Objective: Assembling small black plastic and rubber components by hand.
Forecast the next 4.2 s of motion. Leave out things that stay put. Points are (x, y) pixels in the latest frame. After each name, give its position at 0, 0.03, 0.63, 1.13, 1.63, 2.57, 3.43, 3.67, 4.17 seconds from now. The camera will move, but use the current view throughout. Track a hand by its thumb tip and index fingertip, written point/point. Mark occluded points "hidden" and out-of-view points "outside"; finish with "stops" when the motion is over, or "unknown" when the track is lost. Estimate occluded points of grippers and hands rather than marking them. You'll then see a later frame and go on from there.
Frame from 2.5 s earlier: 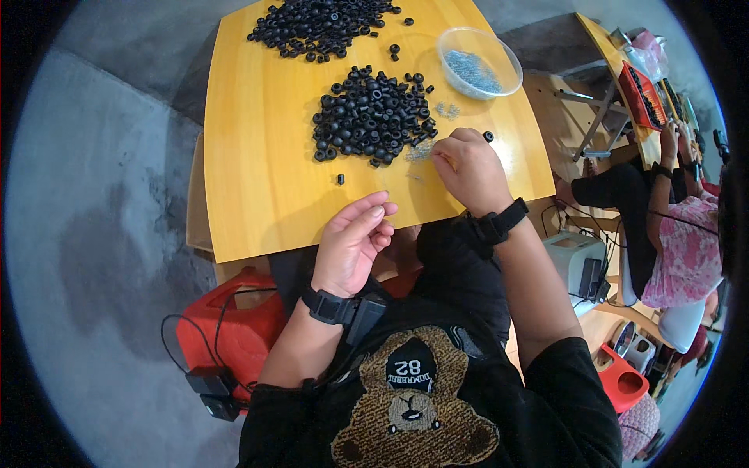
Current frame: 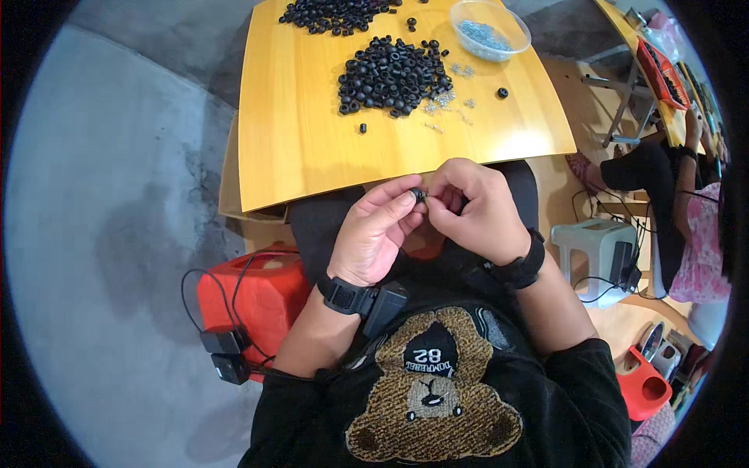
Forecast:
round black plastic shell: (418, 195) (418, 197) (412, 201) (402, 196) (407, 197) (421, 192) stops
small metal spring: (426, 195) (427, 197) (415, 206) (404, 202) (412, 199) (426, 194) hidden hidden hidden
left hand: (403, 197)/(414, 178) (404, 199)/(415, 181) (401, 203)/(411, 187) (387, 198)/(398, 183) (393, 200)/(404, 184) (406, 195)/(415, 180) stops
right hand: (435, 202)/(440, 196) (436, 205)/(441, 198) (430, 213)/(428, 205) (420, 210)/(417, 199) (423, 204)/(422, 194) (434, 197)/(434, 188) stops

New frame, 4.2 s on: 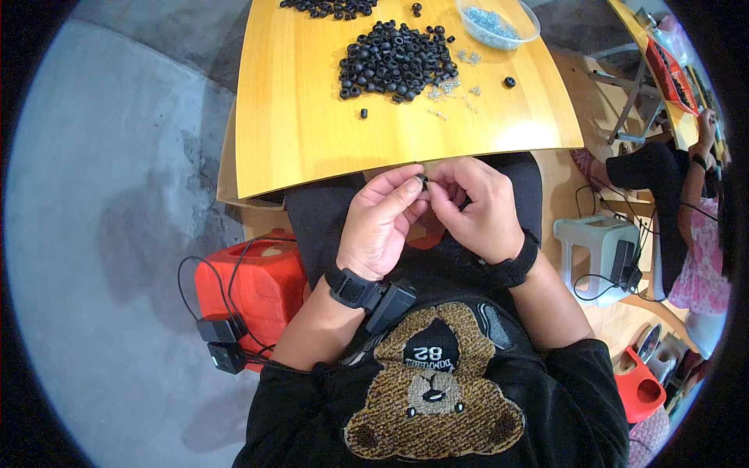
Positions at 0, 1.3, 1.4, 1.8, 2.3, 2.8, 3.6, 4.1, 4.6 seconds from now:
round black plastic shell: (423, 181) (412, 180) (414, 185) (419, 189) (417, 188) (400, 180) (357, 174) (356, 170) (366, 180)
small metal spring: hidden (440, 179) (439, 181) (431, 186) (422, 188) (401, 182) (359, 173) (358, 170) (368, 178)
left hand: (409, 184)/(416, 168) (406, 187)/(409, 169) (408, 191)/(408, 172) (404, 191)/(411, 173) (402, 189)/(409, 175) (383, 181)/(392, 172) (344, 171)/(351, 165) (343, 167)/(349, 161) (353, 178)/(358, 170)
right hand: (437, 189)/(440, 179) (451, 185)/(453, 180) (451, 186)/(453, 183) (446, 194)/(448, 188) (434, 198)/(437, 188) (413, 191)/(405, 174) (378, 119)/(380, 112) (376, 113)/(383, 115) (398, 134)/(402, 131)

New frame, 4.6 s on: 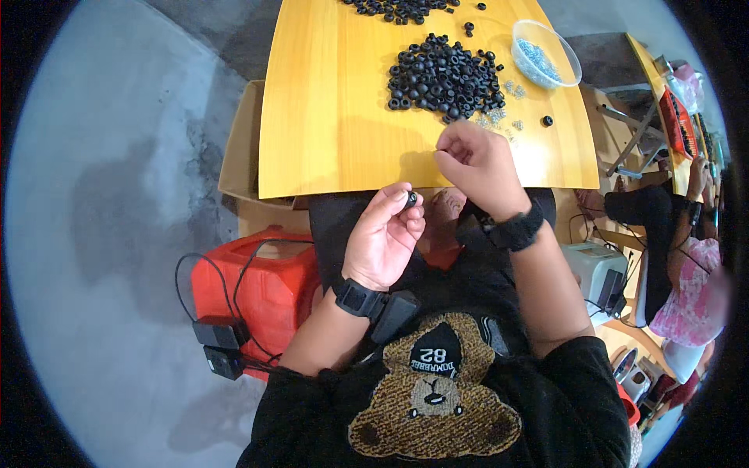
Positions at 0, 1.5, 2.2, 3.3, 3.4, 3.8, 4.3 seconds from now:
round black plastic shell: (411, 199) (466, 230) stops
left hand: (398, 196)/(403, 188) (454, 217)/(460, 217) (460, 222)/(462, 219) (456, 219)/(459, 218) (454, 220)/(459, 217) (458, 229)/(463, 214) (456, 230)/(460, 216)
right hand: (446, 156)/(450, 154) (486, 238)/(485, 230) (488, 243)/(487, 230) (484, 236)/(481, 228) stops

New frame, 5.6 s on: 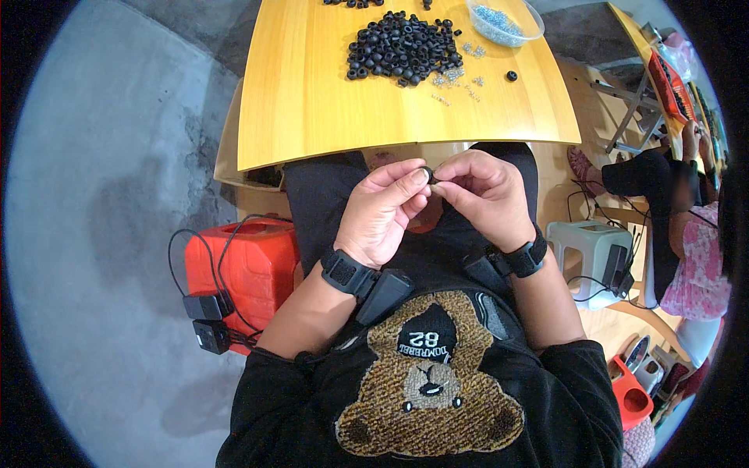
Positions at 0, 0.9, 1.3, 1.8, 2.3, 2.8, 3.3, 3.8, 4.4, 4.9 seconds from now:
round black plastic shell: (427, 174) (436, 192) (435, 198) (432, 200) (428, 199) (430, 199) (430, 206) (429, 202) (425, 198) (407, 194)
small black plastic cylinder: (433, 179) (442, 194) hidden hidden hidden hidden hidden hidden hidden hidden
left hand: (413, 175)/(419, 161) (424, 188)/(414, 172) (423, 194)/(421, 179) (421, 199)/(418, 181) (413, 193)/(419, 180) (415, 186)/(421, 183) (421, 193)/(424, 181) (414, 187)/(431, 178) (415, 186)/(419, 183) (399, 180)/(402, 176)
right hand: (440, 187)/(441, 179) (439, 219)/(426, 183) (435, 220)/(425, 194) (427, 222)/(419, 197) (422, 224)/(418, 198) (428, 221)/(422, 192) (425, 229)/(426, 202) (425, 226)/(418, 192) (421, 219)/(427, 197) (412, 214)/(406, 183)

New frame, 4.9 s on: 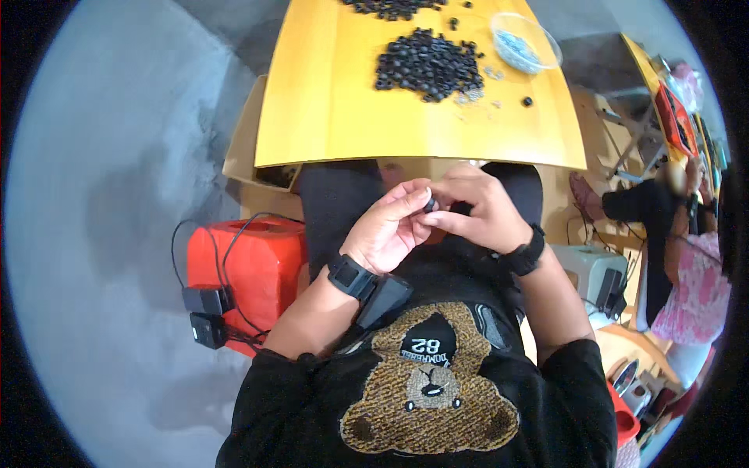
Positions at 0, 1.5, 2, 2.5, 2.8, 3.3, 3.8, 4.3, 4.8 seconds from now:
small metal spring: hidden hidden hidden hidden hidden hidden (479, 128) (481, 142) (477, 145)
left hand: (422, 190)/(424, 187) (359, 132)/(364, 127) (426, 124)/(428, 121) (432, 122)/(435, 120) (432, 124)/(435, 122) (430, 126)/(434, 122) (423, 114)/(420, 110) (434, 108)/(432, 98) (438, 113)/(440, 100)
right hand: (433, 223)/(430, 194) (504, 131)/(507, 131) (495, 120)/(499, 122) (494, 114)/(495, 116) (490, 112)/(492, 114) (489, 114)/(491, 115) (489, 133)/(489, 135) (491, 147)/(492, 148) (487, 149)/(489, 150)

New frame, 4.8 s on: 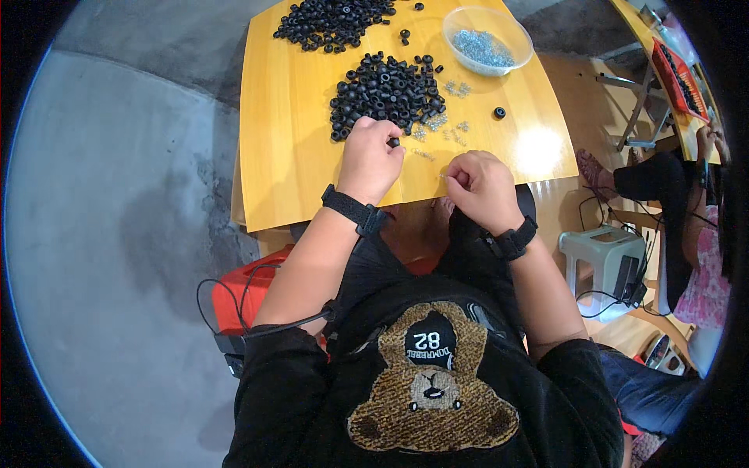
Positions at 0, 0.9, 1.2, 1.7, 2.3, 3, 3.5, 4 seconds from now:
round black plastic shell: (394, 142) (387, 210) (380, 218) (386, 222) (383, 227) (373, 219) (356, 210) (344, 205)
small metal spring: (444, 177) (396, 214) (389, 219) (393, 223) (386, 221) (378, 218) (362, 209) (350, 203)
left hand: (399, 149)/(398, 135) (377, 209)/(384, 193) (366, 215)/(381, 198) (378, 222)/(391, 206) (374, 222)/(388, 212) (363, 213)/(373, 211) (347, 206)/(356, 201) (336, 199)/(345, 198)
right hand: (455, 179)/(457, 179) (410, 219)/(413, 215) (402, 226)/(405, 220) (404, 232)/(407, 227) (392, 226)/(396, 223) (447, 186)/(455, 184) (403, 151)/(405, 149) (389, 141)/(394, 142)

